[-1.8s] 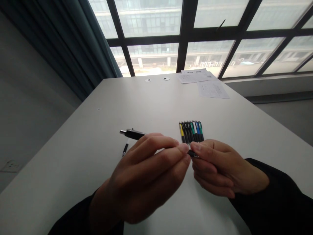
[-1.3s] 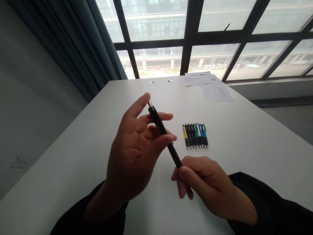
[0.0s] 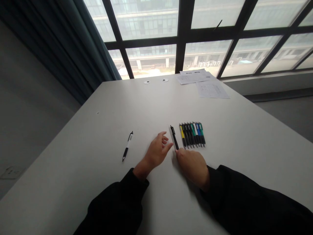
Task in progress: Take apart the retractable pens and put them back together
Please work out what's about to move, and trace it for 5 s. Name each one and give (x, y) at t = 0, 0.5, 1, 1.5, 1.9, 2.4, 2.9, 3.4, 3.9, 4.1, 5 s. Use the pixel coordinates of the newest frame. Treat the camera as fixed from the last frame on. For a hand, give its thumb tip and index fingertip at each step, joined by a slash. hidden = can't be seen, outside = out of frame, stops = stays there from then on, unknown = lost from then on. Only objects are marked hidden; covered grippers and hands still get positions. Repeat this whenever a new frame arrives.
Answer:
black retractable pen: (175, 138) (183, 138) (184, 137) (184, 138) (179, 136) stops
white pen with black grip: (128, 146) (128, 146) (128, 146) (128, 146) (128, 146) (128, 146) (159, 148) (179, 145) (192, 141) (192, 141) (193, 144)
silver pen tip cone: (123, 161) (123, 161) (123, 161) (123, 161) (123, 161) (123, 161) (126, 157) (134, 148) (141, 144) (144, 144) (149, 145)
left hand: (171, 143)/(167, 133) (171, 147)/(172, 140) (171, 147)/(172, 141) (170, 147)/(172, 142) (171, 147)/(172, 142) (135, 137)/(132, 133) (153, 152)/(153, 151) (149, 156)/(148, 149) (134, 148)/(137, 144) (140, 151)/(142, 147) (140, 151)/(142, 158)
right hand: (178, 151)/(182, 157) (181, 149)/(184, 156) (181, 150)/(185, 153) (182, 148)/(184, 154) (181, 149)/(183, 155) (171, 160)/(178, 166) (181, 144)/(178, 135) (225, 149)/(233, 151) (240, 136)/(276, 130) (238, 137)/(271, 131) unknown

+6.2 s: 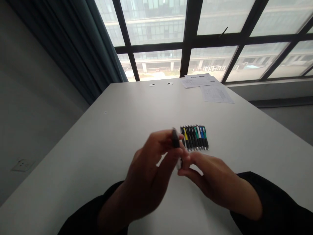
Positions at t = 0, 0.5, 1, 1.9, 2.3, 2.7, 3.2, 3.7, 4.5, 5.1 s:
white pen with black grip: (178, 148) (186, 153) (185, 155) (184, 156) (184, 153) (186, 151) (179, 143) (185, 149) (185, 155) (132, 159)
silver pen tip cone: (174, 130) (195, 152) (196, 155) (193, 154) (194, 152) (196, 148) (191, 160) (188, 167) stops
small pen spring: hidden hidden hidden hidden hidden hidden hidden (192, 146) (196, 153) (200, 148)
thin ink refill: hidden hidden hidden hidden hidden hidden hidden (191, 147) (191, 154) (184, 149)
left hand: (175, 150)/(178, 137) (184, 162)/(186, 153) (184, 162)/(184, 155) (182, 161)/(182, 157) (181, 159)/(188, 150) (174, 157)/(190, 147) (172, 150)/(184, 140) (177, 155)/(189, 143) (184, 161)/(185, 156) (173, 152)/(174, 156)
right hand: (184, 173)/(188, 168) (198, 154)/(196, 163) (194, 161)/(192, 151) (198, 158)/(195, 161) (196, 156)/(193, 151) (201, 154)/(197, 148) (190, 167)/(188, 172) (188, 159)/(184, 150) (198, 156)/(198, 155) (201, 153)/(205, 154)

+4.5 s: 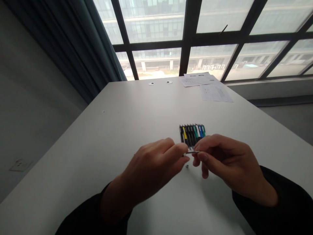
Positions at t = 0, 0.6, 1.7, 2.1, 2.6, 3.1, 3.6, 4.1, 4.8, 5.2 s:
white pen with black grip: (184, 154) (129, 158) (130, 158) (128, 157) (177, 160) (176, 186) (185, 185) stops
small pen spring: (195, 152) (199, 147) hidden hidden (196, 166) stops
thin ink refill: (190, 153) (183, 147) (182, 149) (181, 148) (191, 149) (214, 177) (215, 179) (211, 175) stops
left hand: (182, 160)/(184, 155) (172, 150)/(172, 154) (173, 152)/(172, 156) (173, 151)/(172, 155) (187, 156)/(187, 159) (183, 160)/(178, 161) (189, 162)/(184, 163) (177, 148)/(170, 154) (178, 156)/(169, 158) (189, 170)/(175, 170)
right hand: (197, 155)/(197, 153) (200, 152)/(204, 153) (196, 167)/(201, 173) (189, 162)/(198, 166) (199, 146)/(198, 145) (208, 161)/(213, 166) (205, 162)/(213, 168) (210, 152)/(220, 161) (206, 154)/(217, 163) (205, 171)/(212, 174)

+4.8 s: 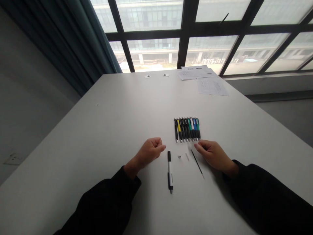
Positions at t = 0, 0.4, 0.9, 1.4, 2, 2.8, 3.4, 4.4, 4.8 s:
white pen with black grip: (170, 172) (170, 172) (158, 152) (161, 153) (160, 150) (160, 150) (157, 146) (159, 150) (159, 150)
small pen spring: (187, 157) (187, 157) (187, 157) (187, 157) (187, 157) (187, 157) (187, 157) (173, 144) (169, 146)
thin ink refill: (198, 163) (197, 163) (200, 162) (174, 137) (160, 146) hidden hidden hidden hidden
left hand: (167, 146)/(157, 148) (177, 159)/(163, 159) (161, 141)/(165, 144) (159, 158)/(165, 156) (157, 152)/(164, 153) (159, 153)/(162, 156) (155, 149)/(162, 146) (156, 153)/(163, 151) (156, 153)/(162, 154)
right hand: (194, 144)/(204, 152) (192, 160)/(199, 163) (208, 166)/(209, 169) (171, 139)/(175, 142) (163, 150)/(160, 150) (164, 148)/(164, 152) (180, 150)/(183, 152) (162, 146)/(165, 145) (161, 148)/(162, 148)

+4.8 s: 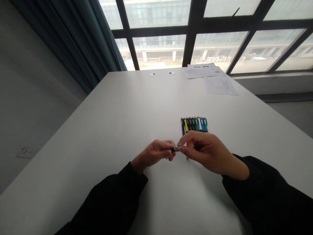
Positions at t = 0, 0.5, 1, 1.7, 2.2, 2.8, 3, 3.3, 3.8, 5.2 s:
silver pen tip cone: (188, 159) (188, 153) (187, 145) (185, 144) (184, 146) (186, 149) (186, 150) hidden hidden hidden
left hand: (172, 154)/(177, 154) (171, 153)/(178, 152) (172, 154)/(181, 153) (175, 153)/(181, 156) (175, 153)/(179, 158) (178, 155)/(175, 164) (178, 155)/(175, 164) (178, 155)/(175, 163) (180, 155)/(179, 162) (182, 167)/(177, 129)
right hand: (180, 150)/(180, 149) (183, 165)/(183, 150) (186, 150)/(185, 145) (186, 147)/(183, 144) (185, 149)/(183, 146) (180, 151)/(187, 154) (181, 156)/(186, 152) (183, 151)/(190, 155) (180, 153)/(192, 156) (167, 189)/(169, 198)

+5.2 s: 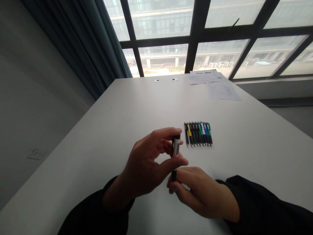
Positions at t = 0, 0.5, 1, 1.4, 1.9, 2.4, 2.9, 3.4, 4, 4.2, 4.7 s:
black retractable pen: (186, 134) (186, 134) (186, 134) (186, 134) (186, 134) (186, 134) (189, 125) (187, 125) (187, 124) (187, 125) (184, 125)
white pen with black grip: (176, 153) (169, 140) (177, 138) (183, 134) (185, 132) (188, 132) (190, 123) (188, 123) (190, 122) (188, 122) (186, 122)
left hand: (185, 166)/(181, 133) (179, 141)/(166, 117) (172, 136)/(165, 129) (171, 138)/(168, 136) (172, 138)/(170, 138) (193, 152)/(191, 133) (207, 155)/(210, 133) (209, 147)/(210, 131) (209, 149)/(212, 131) (209, 152)/(213, 132) (208, 145)/(209, 131)
right hand: (172, 187)/(174, 196) (172, 166)/(178, 178) (178, 152)/(181, 160) (183, 145)/(186, 151) (184, 144)/(187, 151) (206, 134)/(208, 131) (206, 134)/(208, 121) stops

